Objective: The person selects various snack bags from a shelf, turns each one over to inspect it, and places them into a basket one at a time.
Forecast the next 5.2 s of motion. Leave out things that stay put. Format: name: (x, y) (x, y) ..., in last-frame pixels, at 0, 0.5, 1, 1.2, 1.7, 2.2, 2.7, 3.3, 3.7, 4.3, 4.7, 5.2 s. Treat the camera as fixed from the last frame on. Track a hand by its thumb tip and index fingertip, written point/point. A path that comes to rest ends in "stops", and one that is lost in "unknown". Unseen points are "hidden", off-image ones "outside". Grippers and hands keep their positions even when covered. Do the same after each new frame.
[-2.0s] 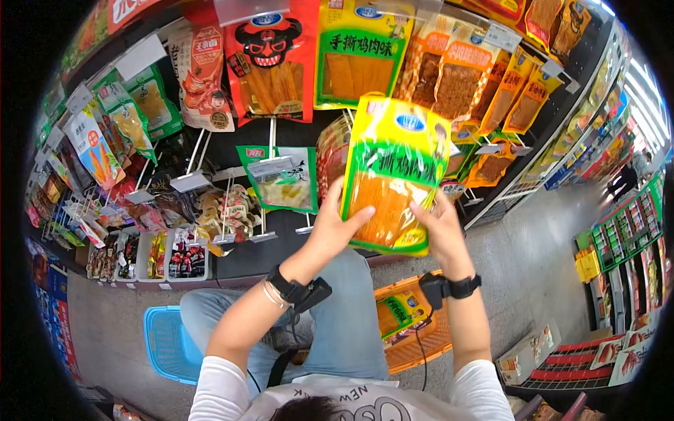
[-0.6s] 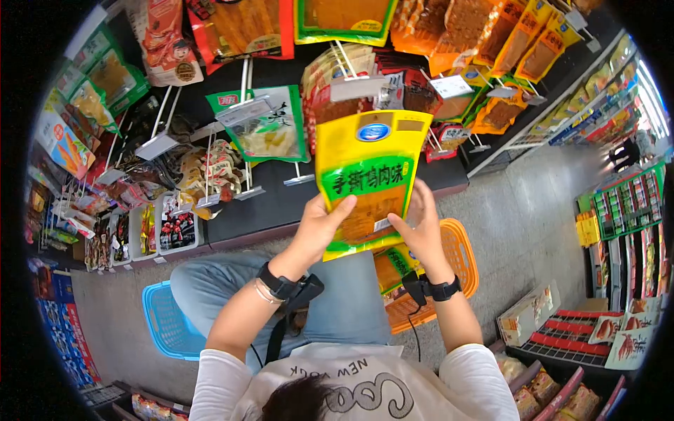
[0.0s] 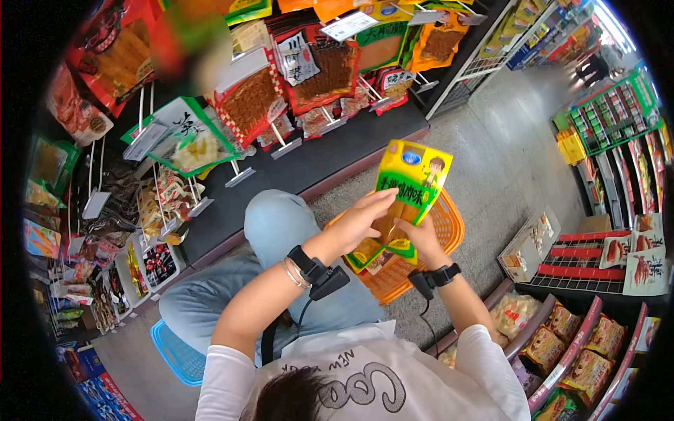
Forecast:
yellow and green snack bag: (409, 198) (379, 227) (367, 234) (367, 234) (367, 234) (367, 234) (367, 234) (367, 234) (367, 234) (367, 234) (367, 234) hidden
yellow and green snack bag: (240, 6) (240, 6) (240, 6) (240, 6) (240, 6) (240, 6) outside outside outside (227, 112) (140, 205) (166, 223)
left hand: (392, 196)/(396, 192) (360, 189)/(365, 186) (301, 153)/(308, 146) (258, 137)/(265, 128) (233, 55)/(245, 39) outside (203, 2)/(163, 13) (209, 12)/(161, 19) (160, 55)/(156, 52) (191, 185)/(159, 161) (169, 239)/(165, 219) (151, 258)/(161, 242)
right hand: (396, 219)/(399, 201) (384, 250)/(383, 247) (384, 171)/(379, 174) (355, 125)/(350, 121) outside outside outside outside outside (241, 146)/(251, 118) (189, 282)/(168, 262) (213, 236)/(203, 191)

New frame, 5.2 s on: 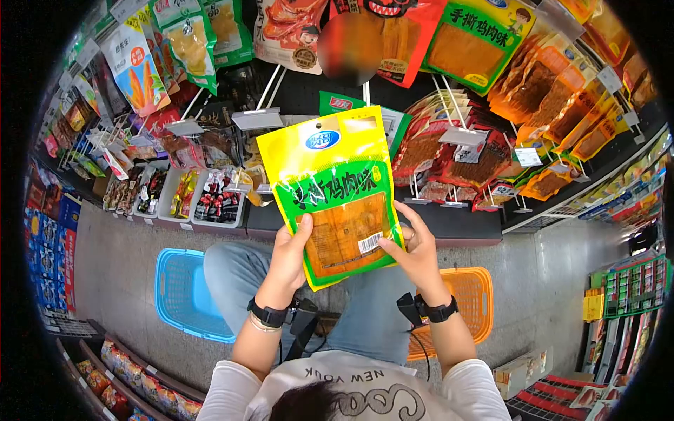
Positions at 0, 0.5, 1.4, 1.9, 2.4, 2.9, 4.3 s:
yellow and green snack bag: (333, 198) (486, 241) (456, 302) (433, 296) (480, 309) stops
left hand: (307, 216)/(320, 210) (442, 309)/(453, 268) (453, 273)/(456, 264) (449, 260)/(451, 254) (438, 202)/(440, 192) (475, 75)/(461, 53) (473, 90)/(453, 62)
right hand: (383, 239)/(395, 202) (414, 296)/(441, 252) (441, 315)/(448, 311) (429, 305)/(429, 306) (488, 230)/(488, 225) (503, 88)/(511, 80) (494, 58)/(495, 52)

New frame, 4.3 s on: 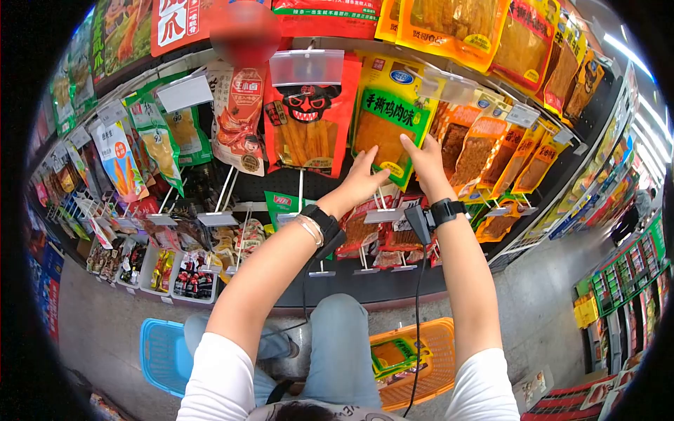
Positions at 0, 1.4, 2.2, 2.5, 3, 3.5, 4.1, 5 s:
yellow and green snack bag: (392, 120) (355, 261) (313, 299) (326, 301) (430, 338) (426, 355) (401, 347) (376, 360)
left hand: (388, 172)/(372, 147) (365, 322)/(329, 272) (288, 305)/(300, 301) (306, 311)/(318, 304) (429, 346)/(432, 333) (433, 337)/(428, 344) (404, 303)/(408, 308) (273, 192)/(285, 182)
right hand: (403, 137)/(406, 130) (354, 307)/(351, 294) (343, 320)/(345, 303) (355, 318)/(357, 304) (407, 359)/(433, 328) (426, 362)/(435, 353) (400, 361)/(407, 356) (344, 203)/(344, 185)

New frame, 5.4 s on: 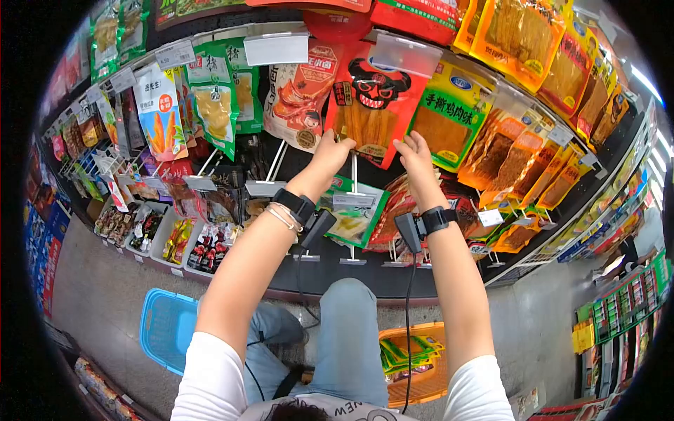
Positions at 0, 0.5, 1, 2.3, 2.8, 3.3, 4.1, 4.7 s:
red bull-face snack bag: (371, 103) (376, 107) (382, 117) (315, 251) (304, 258) (357, 268) (449, 354) (415, 343)
left hand: (357, 140)/(342, 130) (347, 146)/(334, 133) (346, 147)/(348, 142) (343, 302)/(323, 266) (292, 281)/(300, 271) (342, 289)/(348, 276) (434, 319)/(437, 326) (418, 307)/(423, 313)
right hand: (395, 139)/(412, 131) (383, 135)/(385, 130) (402, 148)/(399, 142) (330, 302)/(328, 286) (343, 289)/(345, 268) (379, 305)/(390, 282) (440, 362)/(446, 356) (409, 355)/(408, 355)

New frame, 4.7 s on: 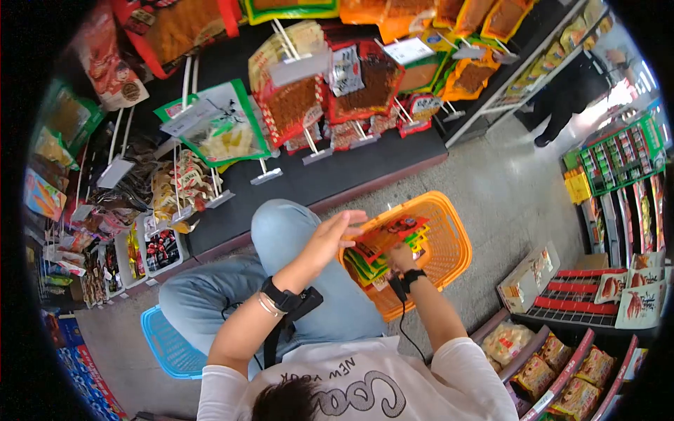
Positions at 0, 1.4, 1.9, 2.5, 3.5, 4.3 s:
red bull-face snack bag: (177, 25) (164, 2) (167, 5) (149, 18) (179, 180) (179, 218)
left hand: (346, 212)/(364, 214) (153, 66)/(148, 55) (164, 58)/(152, 52) (120, 78)/(123, 68) (210, 249)/(156, 218) (170, 254)/(182, 237)
right hand: (389, 251)/(389, 251) (196, 9)/outside (186, 17)/(201, 6) (179, 18)/(182, 14) (200, 234)/(201, 200) (225, 243)/(219, 215)

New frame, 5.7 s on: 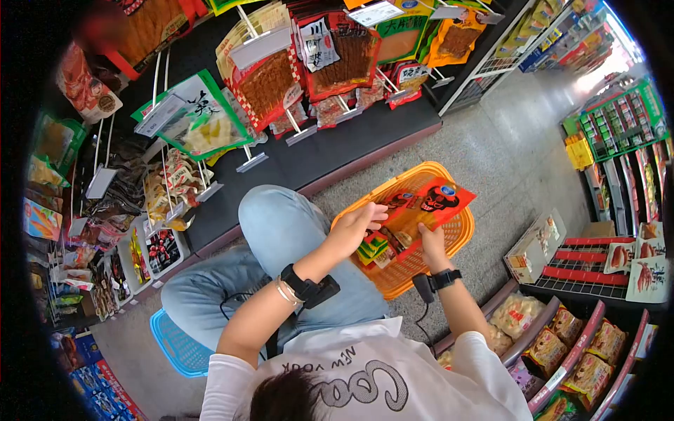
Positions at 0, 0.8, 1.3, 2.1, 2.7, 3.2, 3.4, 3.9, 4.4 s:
red bull-face snack bag: (423, 214) (372, 225) stops
cream and red duck snack bag: (85, 84) (85, 84) (85, 84) (84, 81) (82, 89) (75, 101) (77, 98) (76, 99) (57, 150)
left hand: (370, 203)/(385, 209) (292, 182)/(314, 182) (80, 189)/(92, 163) (68, 125)/(74, 113) (60, 143)/(67, 129) (59, 150)/(63, 139) (53, 146)/(61, 139) (60, 153)/(69, 149) (45, 221)/(46, 203)
right hand: (420, 222)/(421, 215) (375, 206)/(377, 209) (127, 168)/(130, 155) (85, 96)/(97, 77) (86, 88)/(86, 89) (65, 103)/(65, 106) (70, 99)/(70, 98) (69, 95)/(66, 98) (53, 133)/(52, 135)

